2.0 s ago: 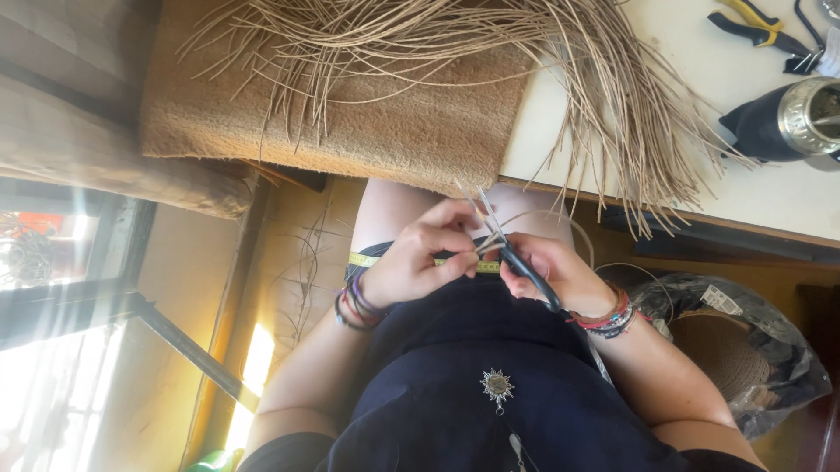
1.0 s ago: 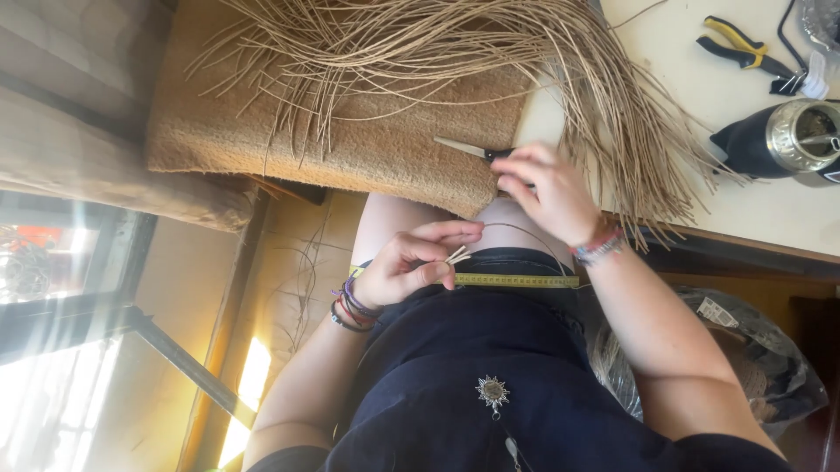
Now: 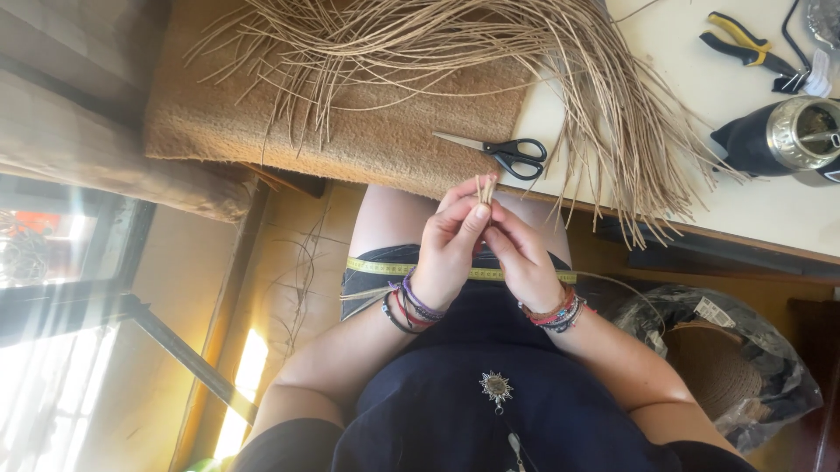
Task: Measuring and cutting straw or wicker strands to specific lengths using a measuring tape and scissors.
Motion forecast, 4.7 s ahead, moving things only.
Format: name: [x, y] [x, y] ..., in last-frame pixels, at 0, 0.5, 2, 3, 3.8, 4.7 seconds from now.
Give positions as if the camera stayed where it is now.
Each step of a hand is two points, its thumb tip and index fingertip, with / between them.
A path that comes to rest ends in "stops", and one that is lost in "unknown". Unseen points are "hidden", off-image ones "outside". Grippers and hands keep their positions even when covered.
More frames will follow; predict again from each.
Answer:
black-handled scissors: [495, 149] [495, 149] [495, 149] [495, 146] [503, 248] [497, 245]
small bundle of wicker strands: [480, 223] [432, 228] [489, 265] [438, 225] [445, 232] [448, 238]
left hand: [481, 205]/[502, 214] [313, 165]/[342, 165] [488, 275]/[473, 276] [453, 220]/[451, 236] [456, 229]/[461, 238] [454, 238]/[459, 259]
right hand: [488, 218]/[471, 219] [531, 260]/[529, 275] [528, 263]/[515, 254] [517, 160]/[514, 136] [501, 289]/[491, 263] [497, 284]/[489, 267]

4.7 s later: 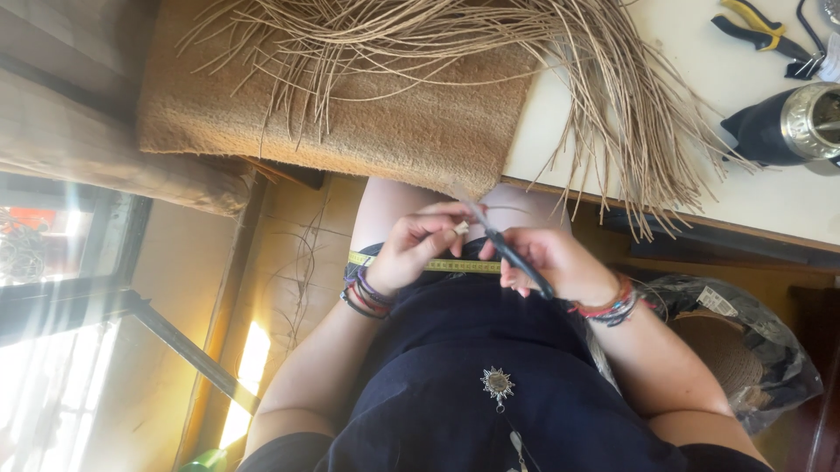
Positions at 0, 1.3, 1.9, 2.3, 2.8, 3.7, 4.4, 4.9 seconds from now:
black-handled scissors: [499, 241] [502, 144] stops
small bundle of wicker strands: [449, 235] [474, 220] [429, 217] [498, 258] [461, 236] [471, 255] [469, 241] [430, 220]
left hand: [455, 234]/[460, 255] [474, 208]/[498, 216] [289, 170]/[305, 167] [514, 280]/[502, 202] [349, 241]/[364, 237] [440, 265]/[427, 268] [473, 247]/[466, 243] [430, 226]/[424, 237]
right hand: [498, 281]/[490, 263] [477, 235]/[466, 236] [534, 256]/[535, 272] [519, 261]/[506, 252] [583, 258]/[593, 262] [565, 251]/[541, 241] [503, 221]/[498, 223] [528, 167]/[518, 132]

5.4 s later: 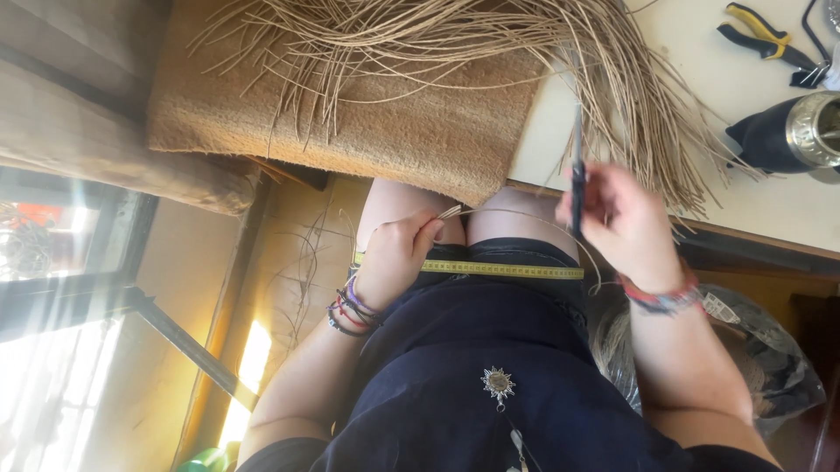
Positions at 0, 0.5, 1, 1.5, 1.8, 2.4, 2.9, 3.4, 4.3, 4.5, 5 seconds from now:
black-handled scissors: [577, 170] [510, 258] [508, 266] [523, 160] [506, 139] stops
small bundle of wicker strands: [437, 219] [451, 245] [467, 268] [449, 236] [448, 238] [460, 217] [470, 217] [429, 211] [460, 242] [464, 237] [492, 261]
left hand: [442, 223]/[439, 234] [471, 248]/[466, 245] [478, 270]/[478, 293] [453, 241]/[460, 257] [453, 243]/[461, 258] [458, 198]/[477, 196] [470, 202]/[489, 203] [308, 146]/[331, 140] [408, 244]/[401, 242] [366, 238]/[358, 240] [497, 269]/[486, 267]
right hand: [560, 209]/[570, 175] [498, 308]/[491, 269] [506, 304]/[499, 291] [544, 200]/[539, 151] [508, 167]/[502, 165] [471, 238]/[462, 244] [471, 237]/[462, 234] [528, 261]/[529, 276] [586, 257]/[601, 270] [601, 258]/[621, 272] [525, 256]/[509, 252]

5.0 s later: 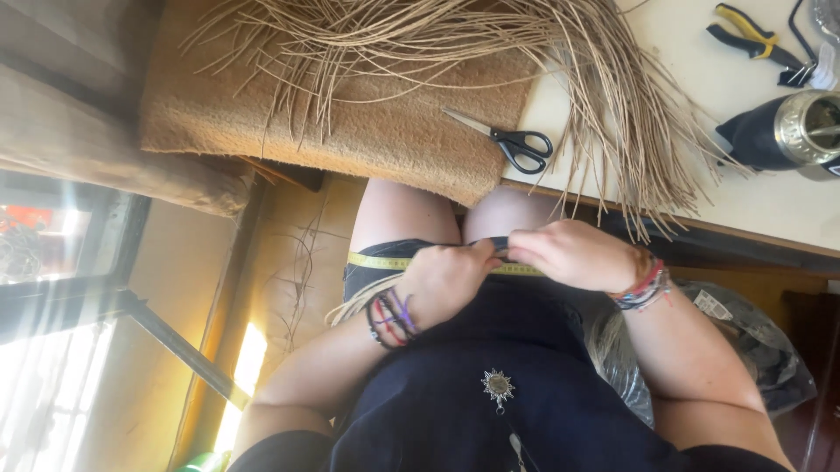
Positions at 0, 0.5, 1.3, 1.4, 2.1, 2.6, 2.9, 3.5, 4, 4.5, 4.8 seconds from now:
black-handled scissors: [501, 138] [501, 138] [503, 132] [506, 152] [499, 246] [508, 206] [504, 136] stops
small bundle of wicker strands: [486, 257] [457, 250] [436, 218] [433, 215] [449, 245] [447, 221] [445, 217] [443, 215] [461, 216] [435, 207] [441, 224]
left hand: [491, 264]/[480, 263] [438, 276]/[422, 237] [452, 220]/[446, 232] [445, 217]/[440, 227] [472, 242]/[466, 256] [456, 219]/[461, 247] [451, 217]/[457, 245] [437, 183]/[463, 185] [459, 188]/[486, 203] [323, 123]/[350, 128] [245, 154]/[270, 155]
right hand: [519, 252]/[502, 247] [522, 237]/[499, 230] [520, 162]/[520, 134] [526, 187]/[521, 148] [493, 279]/[489, 262] [510, 252]/[504, 226] [525, 158]/[523, 138] [469, 237]/[475, 244] [477, 229]/[474, 240] [494, 247]/[498, 265] [560, 262]/[542, 251]

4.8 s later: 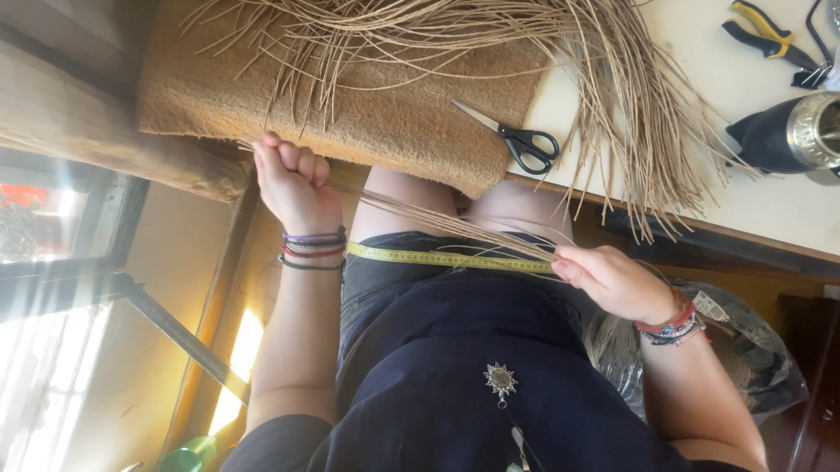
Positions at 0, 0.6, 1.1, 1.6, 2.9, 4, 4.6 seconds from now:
black-handled scissors: [509, 134] [509, 134] [509, 134] [509, 134] [526, 231] [521, 230] [555, 166]
small bundle of wicker strands: [446, 220] [508, 262] [450, 233] [496, 253] [455, 214] [473, 230] [457, 217]
left hand: [250, 142]/[275, 144] [499, 269]/[495, 261] [345, 233]/[349, 231] [510, 313]/[497, 209] [464, 216]/[458, 223] [485, 233]/[478, 241] [457, 225]/[460, 249]
right hand: [565, 262]/[546, 250] [553, 260]/[535, 264] [599, 258]/[619, 262] [537, 256]/[549, 255] [516, 270]/[507, 246] [505, 262]/[501, 248] [563, 216]/[563, 160]

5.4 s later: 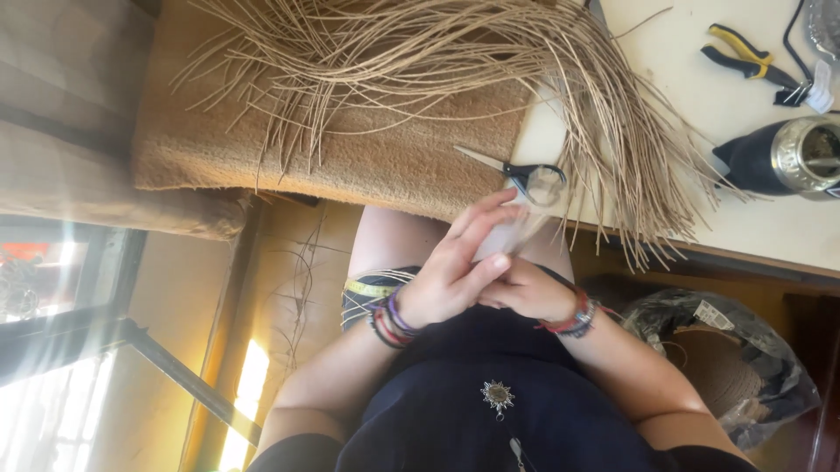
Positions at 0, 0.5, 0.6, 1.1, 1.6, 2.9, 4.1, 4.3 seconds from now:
small bundle of wicker strands: [505, 249] [569, 93] [572, 53] outside hidden hidden hidden hidden
yellow measuring tape: [365, 288] [365, 288] [365, 288] [365, 288] [365, 288] [479, 329] [480, 297] [480, 291]
left hand: [506, 259]/[525, 212] [384, 198]/[385, 177] [393, 142]/[404, 115] [505, 85]/[533, 46] [450, 265]/[447, 252] [420, 327]/[425, 321] [440, 270]/[442, 269] [455, 277]/[454, 275]
right hand: [464, 283]/[477, 302] [698, 182]/[686, 171] [692, 175]/[685, 163] [636, 139]/[620, 123] [491, 242]/[489, 237] [550, 283]/[549, 283] [520, 265]/[519, 257] [507, 280]/[508, 284]

